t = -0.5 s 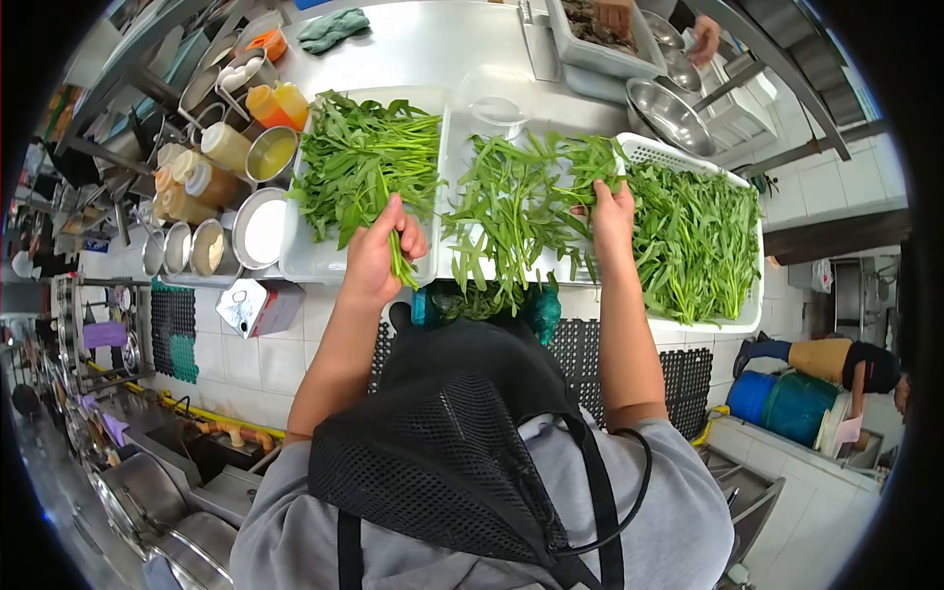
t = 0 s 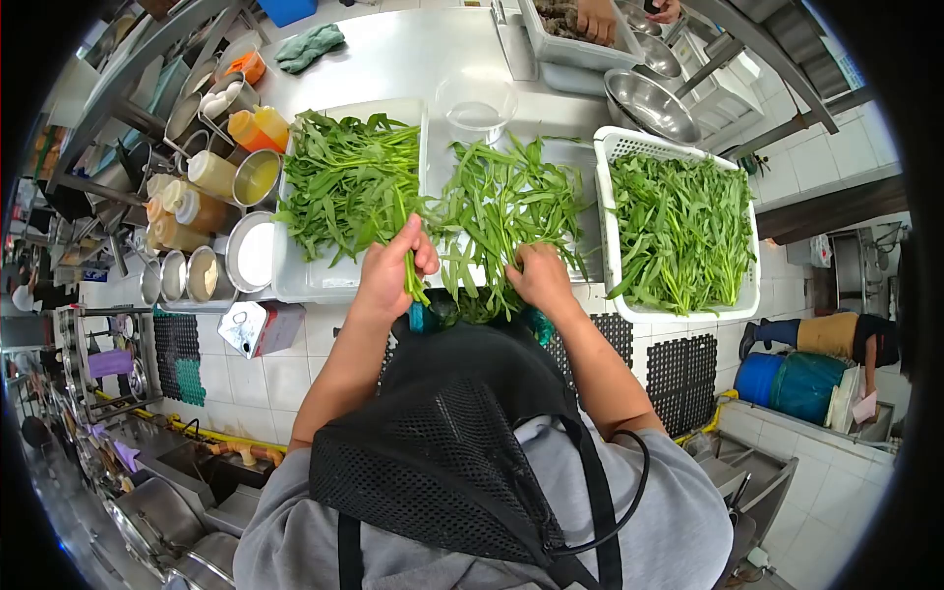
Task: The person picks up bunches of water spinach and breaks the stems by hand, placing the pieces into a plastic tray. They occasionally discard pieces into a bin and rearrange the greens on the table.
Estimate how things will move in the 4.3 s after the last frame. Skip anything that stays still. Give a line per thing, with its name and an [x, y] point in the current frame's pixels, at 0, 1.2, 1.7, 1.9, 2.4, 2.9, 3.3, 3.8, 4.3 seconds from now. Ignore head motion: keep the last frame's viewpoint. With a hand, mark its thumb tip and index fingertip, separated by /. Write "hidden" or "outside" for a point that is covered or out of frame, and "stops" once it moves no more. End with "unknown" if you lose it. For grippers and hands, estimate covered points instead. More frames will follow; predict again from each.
bunch of water spinach: [395, 221] [460, 218] [460, 210] [465, 210] [444, 210] [455, 209] [444, 218] [440, 206] [446, 210]
water spinach stalk: hidden hidden hidden hidden hidden hidden hidden [511, 223] [521, 204]
left hand: [406, 211]/[412, 239] [480, 227]/[485, 250] [481, 213]/[488, 230] [486, 217]/[491, 231] [460, 202]/[470, 221] [492, 223]/[488, 223] [490, 242]/[493, 242] [462, 217]/[470, 228] [477, 221]/[483, 227]
right hand: [514, 260]/[523, 254] [494, 234]/[492, 243] [499, 267]/[496, 265] [501, 268]/[497, 271] [514, 251]/[512, 252] [505, 262]/[503, 262] [526, 250]/[522, 254] [522, 267]/[530, 272] [519, 244]/[522, 246]

